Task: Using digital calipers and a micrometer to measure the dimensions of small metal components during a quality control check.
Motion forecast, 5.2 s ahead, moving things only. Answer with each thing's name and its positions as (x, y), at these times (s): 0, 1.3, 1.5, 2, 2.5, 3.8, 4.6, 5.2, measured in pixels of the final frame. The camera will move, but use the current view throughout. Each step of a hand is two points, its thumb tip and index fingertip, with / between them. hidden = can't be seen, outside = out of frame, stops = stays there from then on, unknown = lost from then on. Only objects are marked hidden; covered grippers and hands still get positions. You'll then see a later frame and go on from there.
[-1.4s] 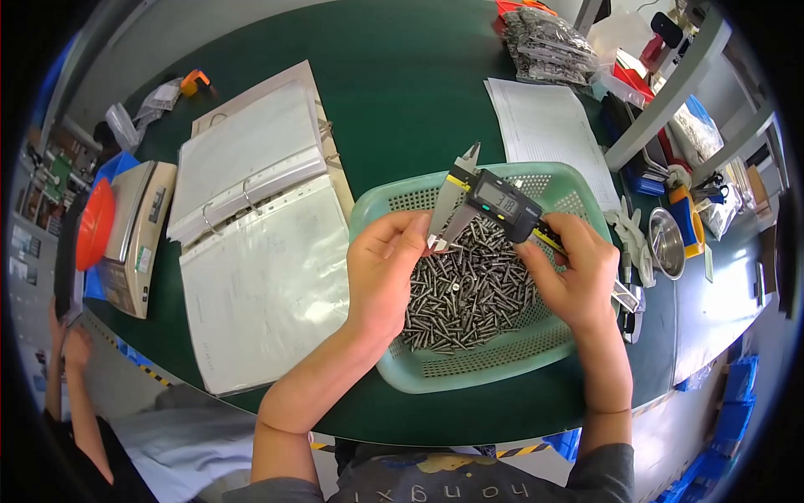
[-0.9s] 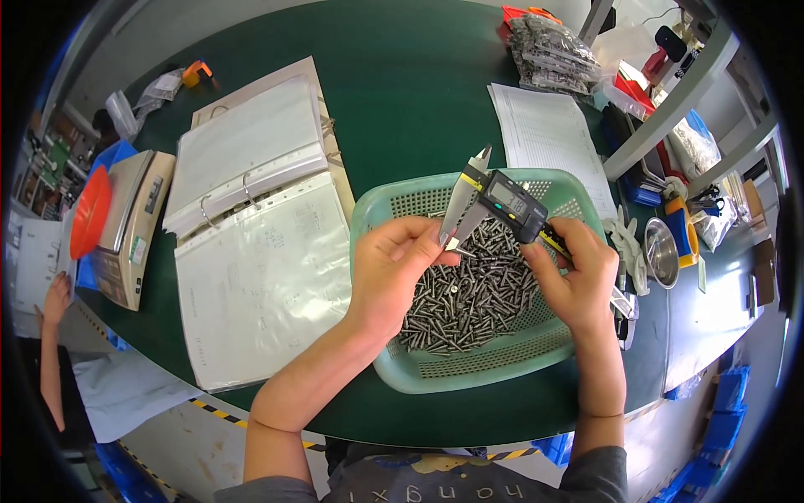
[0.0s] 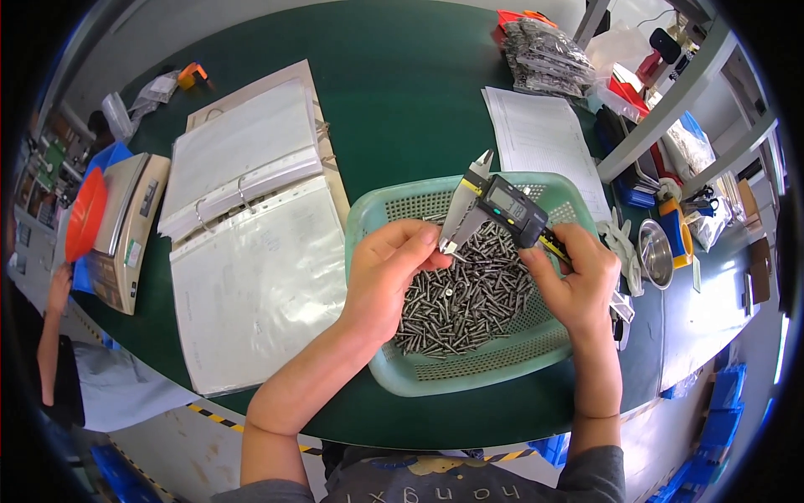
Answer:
digital caliper: (515, 211) (503, 213) (502, 195) (537, 163) (538, 159) (528, 169) (514, 174) (517, 174)
small metal screw: (456, 257) (441, 255) (432, 238) hidden hidden hidden hidden hidden
left hand: (428, 233)/(444, 236) (433, 261)/(435, 235) (425, 242)/(422, 228) (479, 235)/(480, 229) (472, 234)/(473, 231) (495, 242)/(499, 237) (464, 250)/(493, 221) (466, 237)/(483, 225)
right hand: (525, 250)/(552, 238) (518, 249)/(548, 241) (518, 238)/(542, 221) (543, 209)/(565, 203) (543, 206)/(566, 208) (536, 212)/(558, 206) (509, 209)/(534, 205) (513, 210)/(536, 207)

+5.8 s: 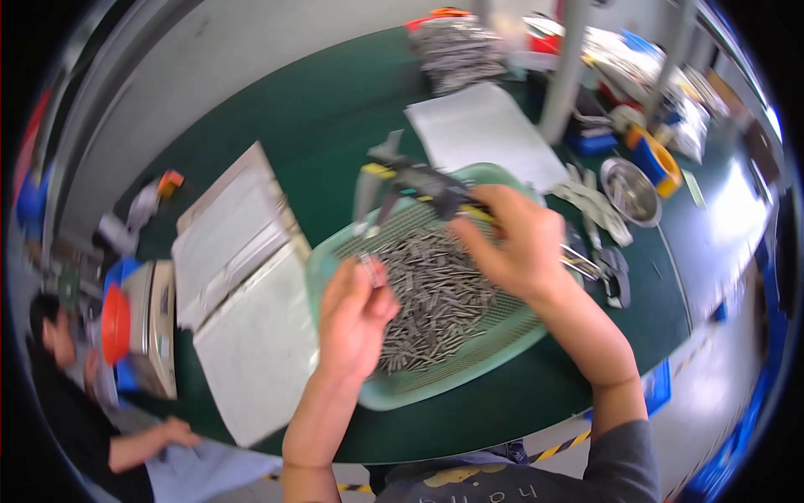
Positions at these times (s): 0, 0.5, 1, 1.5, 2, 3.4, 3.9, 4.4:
digital caliper: (436, 190) (439, 214) (436, 214) (437, 215) (436, 210) (436, 212) (432, 222) (423, 224)
small metal screw: (372, 267) (382, 280) (379, 273) (385, 272) (371, 269) (390, 269) (379, 277) (379, 277)
left hand: (358, 267)/(374, 274) (368, 279)/(384, 276) (368, 277)/(386, 271) (370, 279)/(385, 272) (352, 269)/(370, 254) (372, 277)/(373, 259) (384, 283)/(388, 266) (365, 282)/(367, 271)
right hand: (456, 223)/(475, 199) (457, 249)/(474, 227) (459, 249)/(474, 226) (457, 248)/(481, 232) (460, 243)/(477, 222) (458, 245)/(476, 224) (455, 253)/(475, 233) (449, 252)/(472, 233)

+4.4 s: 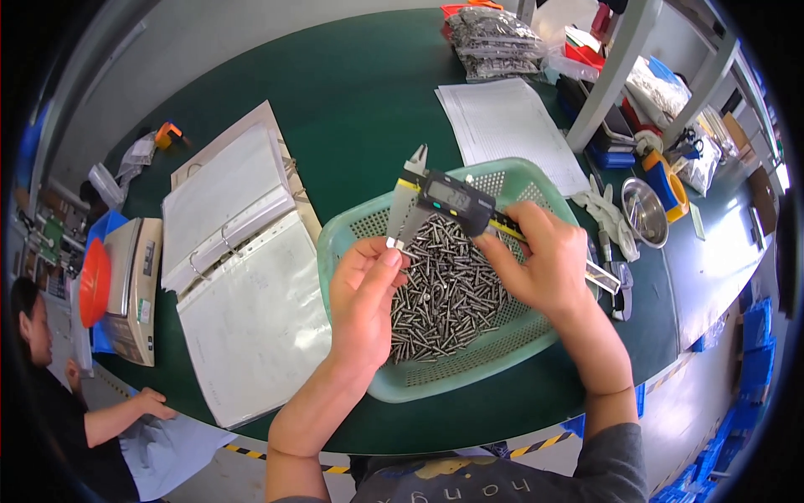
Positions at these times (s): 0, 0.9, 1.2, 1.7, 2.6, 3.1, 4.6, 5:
digital caliper: (461, 204) (492, 160) (509, 149) (520, 158) (440, 230) (481, 166) hidden hidden
left hand: (393, 257)/(394, 245) (466, 236)/(465, 229) (481, 239)/(477, 230) (454, 231)/(448, 228) (470, 358)/(443, 364) (415, 303)/(405, 298) (321, 339)/(332, 357) (312, 329)/(305, 340)
right hand: (485, 237)/(511, 221) (511, 193)/(524, 176) (528, 182)/(538, 166) (541, 190)/(543, 168) (468, 261)/(491, 232) (502, 206)/(530, 184) unknown

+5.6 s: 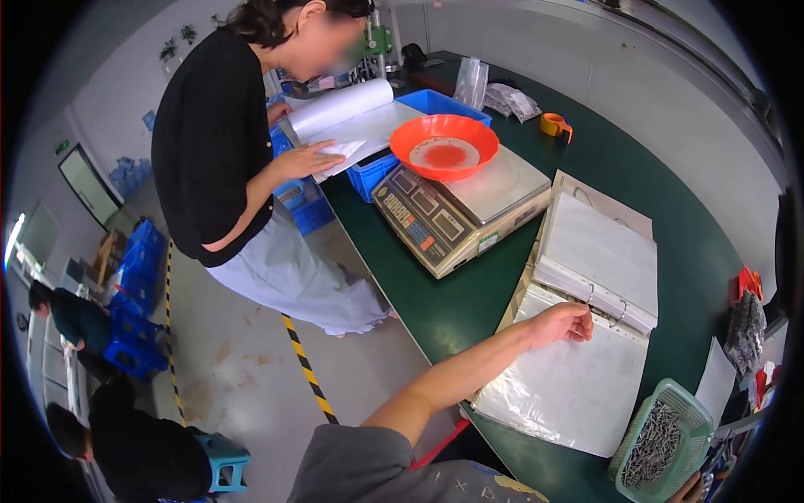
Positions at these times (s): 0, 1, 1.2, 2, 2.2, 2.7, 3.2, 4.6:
digital caliper: hidden (694, 412) (690, 415) hidden hidden hidden (738, 421) (698, 428)
left hand: (584, 304)/(582, 327) (561, 285)/(567, 293) (555, 285)/(566, 289) (600, 331)/(604, 331) (650, 413)/(653, 407) (659, 432)/(661, 431) (661, 433)/(674, 428) (675, 433)/(679, 427)
right hand: (698, 470)/(702, 471) (686, 432)/(695, 434) (681, 435)/(689, 436) unknown

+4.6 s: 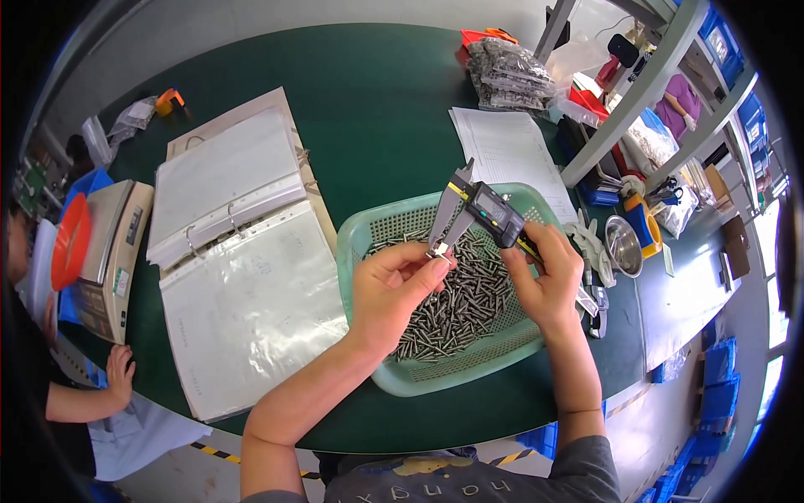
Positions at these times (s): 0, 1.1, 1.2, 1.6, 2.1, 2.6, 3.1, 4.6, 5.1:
digital caliper: (498, 216) (491, 225) (494, 224) (476, 215) (525, 194) (506, 207) (497, 220) (493, 220) (486, 226)
small metal screw: (441, 258) (415, 253) (417, 252) hidden hidden hidden hidden hidden hidden
small metal screw: hidden hidden hidden hidden hidden hidden (418, 246) (423, 256) (429, 265)
left hand: (441, 265)/(446, 250) (409, 260)/(417, 244) (416, 261)/(423, 241) (407, 247)/(410, 241) (497, 305)/(501, 292) (470, 303)/(470, 295) (415, 252)/(423, 238) (418, 262)/(415, 237) (428, 273)/(423, 250)
right hand: (505, 250)/(524, 229) (501, 257)/(523, 240) (504, 258)/(527, 243) (501, 248)/(514, 227) (537, 229)/(548, 210) (515, 242)/(534, 218) (508, 251)/(528, 230) (505, 253)/(526, 235) (502, 259)/(527, 247)

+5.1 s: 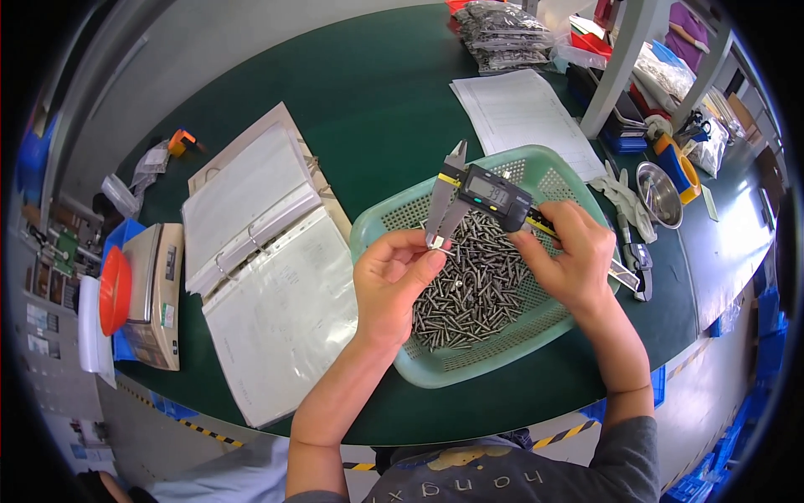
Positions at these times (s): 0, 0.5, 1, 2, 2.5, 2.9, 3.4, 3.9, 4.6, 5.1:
digital caliper: (498, 199) (513, 164) (601, 100) (509, 164) (503, 194) (514, 179) (495, 199) (497, 184) (484, 84) (269, 235)
small metal screw: hidden hidden hidden (431, 234) (452, 252) (435, 245) (439, 255) (438, 235) hidden hidden
left hand: (442, 258)/(433, 235) (424, 253)/(417, 237) (517, 255)/(520, 241) (422, 240)/(429, 223) (432, 254)/(446, 238) (426, 250)/(422, 231) (424, 263)/(417, 248) (436, 253)/(431, 240) (292, 265)/(290, 263) (240, 384)/(241, 400)
right hand: (520, 231)/(545, 214) (538, 204)/(560, 184) (615, 149)/(633, 135) (535, 201)/(552, 181) (521, 227)/(538, 208) (530, 217)/(551, 197) (517, 232)/(535, 211) (524, 219)/(540, 199) (508, 104)/(529, 113) (280, 242)/(284, 233)

